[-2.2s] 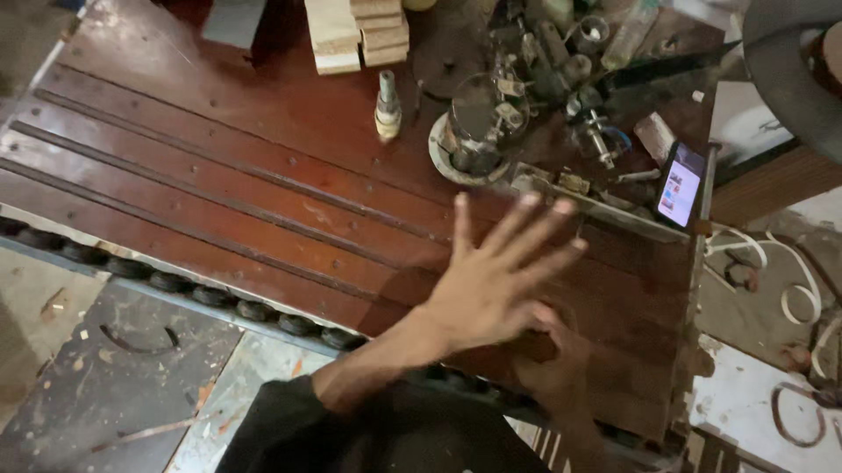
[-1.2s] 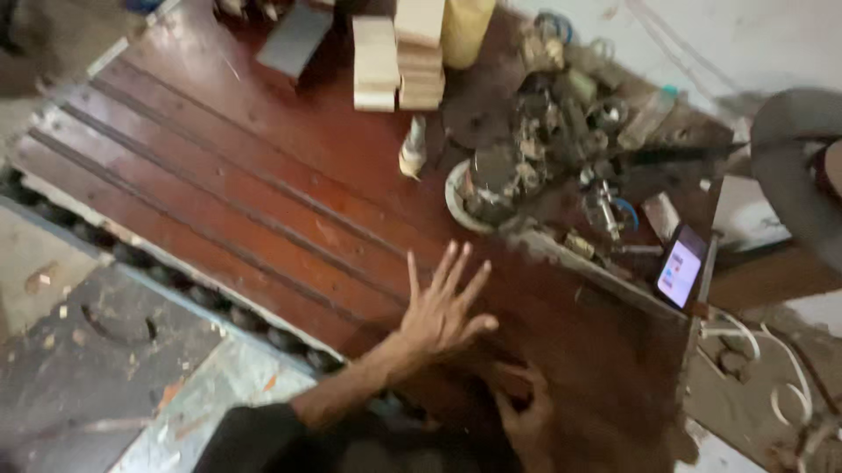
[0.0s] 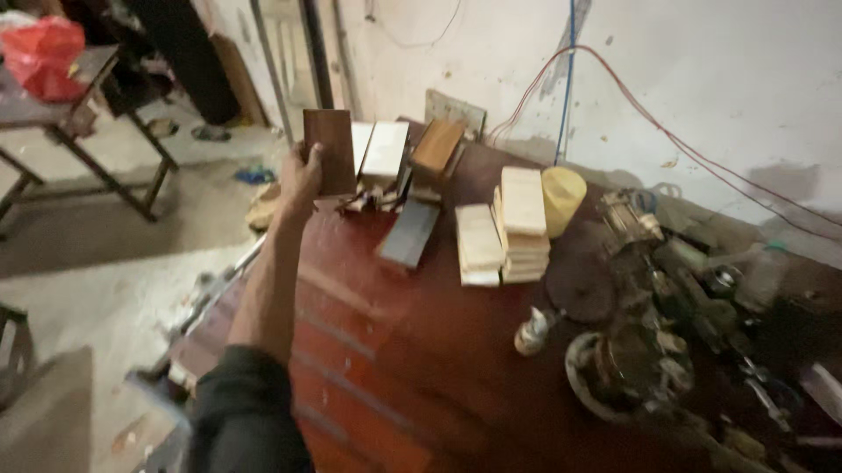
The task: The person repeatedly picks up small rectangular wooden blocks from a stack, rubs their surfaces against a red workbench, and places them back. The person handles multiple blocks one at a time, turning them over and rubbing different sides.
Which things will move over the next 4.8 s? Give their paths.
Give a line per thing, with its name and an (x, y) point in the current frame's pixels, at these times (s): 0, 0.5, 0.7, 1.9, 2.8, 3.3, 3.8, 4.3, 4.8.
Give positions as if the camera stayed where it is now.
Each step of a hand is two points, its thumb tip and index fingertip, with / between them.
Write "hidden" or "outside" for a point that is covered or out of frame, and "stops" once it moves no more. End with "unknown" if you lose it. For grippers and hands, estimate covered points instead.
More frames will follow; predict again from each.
dark brown wooden block: (329, 151) (362, 146) (362, 146) hidden hidden hidden hidden hidden hidden
pale cream wooden block: (522, 201) (522, 201) (530, 201) outside (574, 468) outside (534, 397) (484, 389) (506, 380)
left hand: (331, 132)/(321, 129) (476, 197)/(439, 159) (557, 242)/(514, 205) outside/(505, 462) (528, 466)/(530, 441) outside/(554, 466) (497, 361)/(494, 340) (454, 374)/(459, 357) (501, 404)/(457, 362)

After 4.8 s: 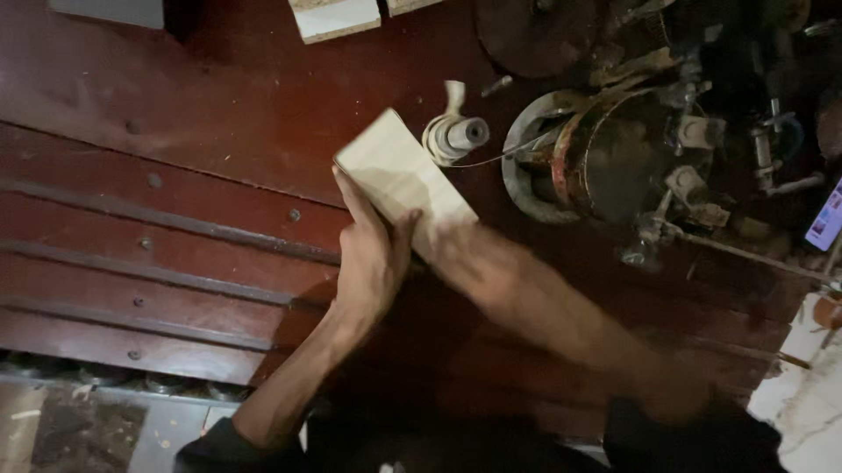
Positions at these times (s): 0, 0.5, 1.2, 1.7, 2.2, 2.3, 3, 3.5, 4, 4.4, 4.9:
pale cream wooden block: (405, 187) (366, 118) (482, 333) (465, 306) (488, 314) (542, 334) (527, 361) (533, 345) (528, 360) (544, 349) (525, 345)
left hand: (404, 210)/(329, 166) (330, 134)/(368, 72) outside (568, 373)/(583, 294) (527, 443)/(549, 358) outside/(494, 418) (643, 390)/(631, 302) outside outside outside/(775, 401) (629, 405)/(646, 307)
right hand: (463, 277)/(429, 254) (536, 425)/(524, 409) (502, 357)/(514, 336) (511, 356)/(515, 338) (513, 342)/(524, 323) (526, 348)/(539, 328) (516, 358)/(516, 354) (507, 352)/(519, 334) (527, 367)/(551, 346) (512, 370)/(521, 348) (519, 353)/(528, 340)

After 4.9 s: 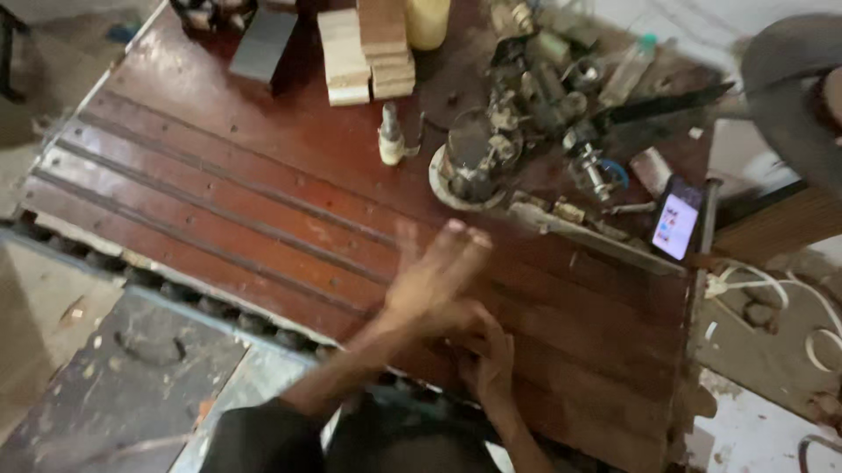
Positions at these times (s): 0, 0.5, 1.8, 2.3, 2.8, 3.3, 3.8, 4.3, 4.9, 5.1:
pale cream wooden block: (454, 331) (448, 321) (432, 323) (426, 316) (462, 333) (466, 329) (436, 311) (437, 311) (463, 327) (439, 316)
left hand: (509, 334)/(509, 247) (516, 293)/(515, 245) (553, 423)/(588, 352) (522, 356)/(530, 278) (552, 358)/(581, 261) (562, 387)/(595, 317) (528, 369)/(540, 302) (544, 379)/(566, 306) (568, 391)/(570, 321) (504, 326)/(501, 274)
right hand: (449, 338)/(456, 325) (492, 337)/(477, 315) (438, 358)/(446, 336) (443, 350)/(445, 322) (455, 329)/(469, 319) (442, 325)/(464, 287) (432, 354)/(446, 319) (437, 332)/(456, 303) (443, 332)/(460, 309) (440, 333)/(457, 317)

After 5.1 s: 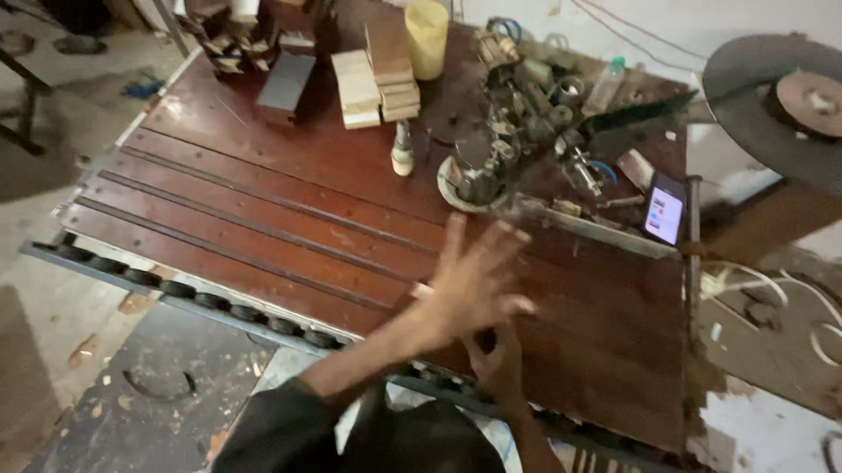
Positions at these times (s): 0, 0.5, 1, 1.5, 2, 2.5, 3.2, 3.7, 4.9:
pale cream wooden block: (458, 313) (440, 320) (452, 366) (466, 420) (482, 399) (465, 393) (462, 344) (271, 102) (328, 117)
grey-topped stack of blocks: (286, 81) (286, 81) (286, 81) (286, 81) (286, 81) (286, 81) (286, 81) (286, 81) (329, 104)
left hand: (521, 310)/(513, 267) (545, 338)/(549, 292) (599, 353)/(622, 259) (452, 372)/(473, 348) (447, 341)/(471, 321) (455, 323)/(475, 324) (413, 335)/(401, 299) (312, 140)/(256, 93) (323, 127)/(318, 122)
right hand: (461, 329)/(475, 313) (458, 345)/(474, 313) (448, 333)/(466, 300) (481, 423)/(471, 375) (499, 380)/(504, 362) (466, 380)/(469, 358) (474, 366)/(475, 353) (374, 309)/(377, 292) (351, 129)/(353, 137)

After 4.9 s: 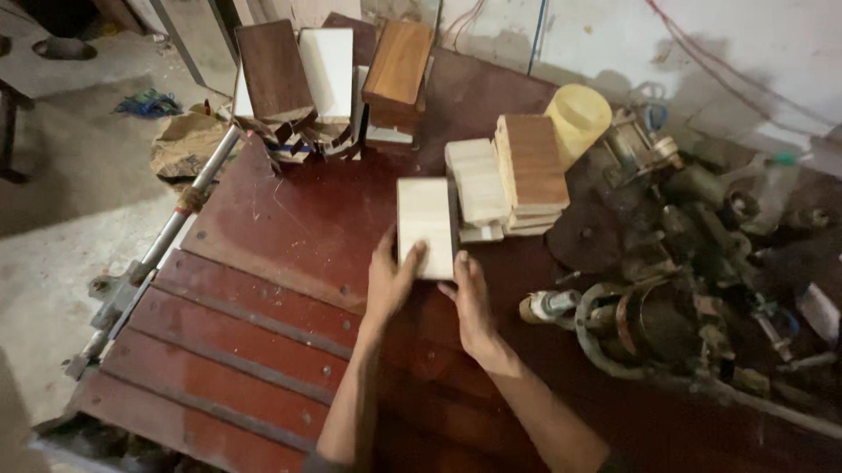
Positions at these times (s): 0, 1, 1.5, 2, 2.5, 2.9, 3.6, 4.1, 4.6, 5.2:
pale cream wooden block: (425, 227) (418, 257) (468, 98) (454, 82) (457, 90) (455, 97) stops
grey-topped stack of blocks: (441, 226) (421, 244) (465, 131) (457, 102) (450, 124) (452, 128) (452, 128) (452, 128) hidden hidden
orange-brown wooden block: (534, 160) (534, 160) (534, 160) (534, 160) (534, 160) (534, 160) (541, 157) (478, 458) (529, 431) (534, 418)
left hand: (422, 244)/(405, 225) (400, 275)/(397, 244) (415, 251)/(401, 229) (433, 255)/(413, 234) (435, 255)/(418, 237) (435, 257)/(419, 239) (579, 206)/(529, 163) (502, 392)/(470, 360) outside (493, 436)/(514, 393)
right hand: (462, 253)/(449, 244) (420, 253)/(433, 231) (460, 82)/(460, 84) (434, 59)/(443, 64) (439, 65)/(443, 75) (500, 4)/outside outside/(594, 456) outside/(526, 434) (557, 410)/(540, 392) (529, 461)/(551, 403)

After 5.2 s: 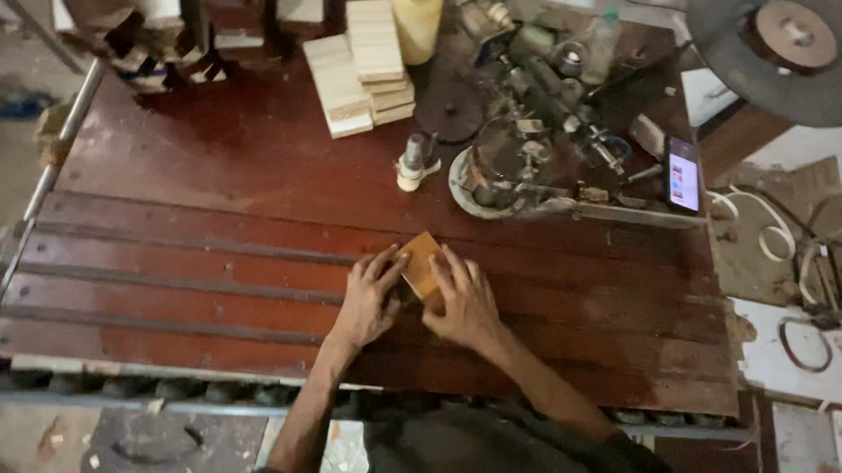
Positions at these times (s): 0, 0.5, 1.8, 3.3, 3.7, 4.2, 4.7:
orange-brown wooden block: (426, 269) (477, 260) (426, 223) (382, 208) (485, 272) (523, 322) (487, 330)
left hand: (395, 293)/(401, 250) (442, 278)/(431, 261) (381, 197)/(371, 178) (356, 217)/(376, 165) (475, 295)/(416, 259) (450, 325)/(461, 273) (508, 322)/(477, 229)
right hand: (428, 305)/(437, 253) (461, 281)/(464, 247) (404, 239)/(411, 219) (514, 370)/(496, 347) (468, 350)/(470, 308) (498, 366)/(490, 339) (502, 352)/(510, 324)

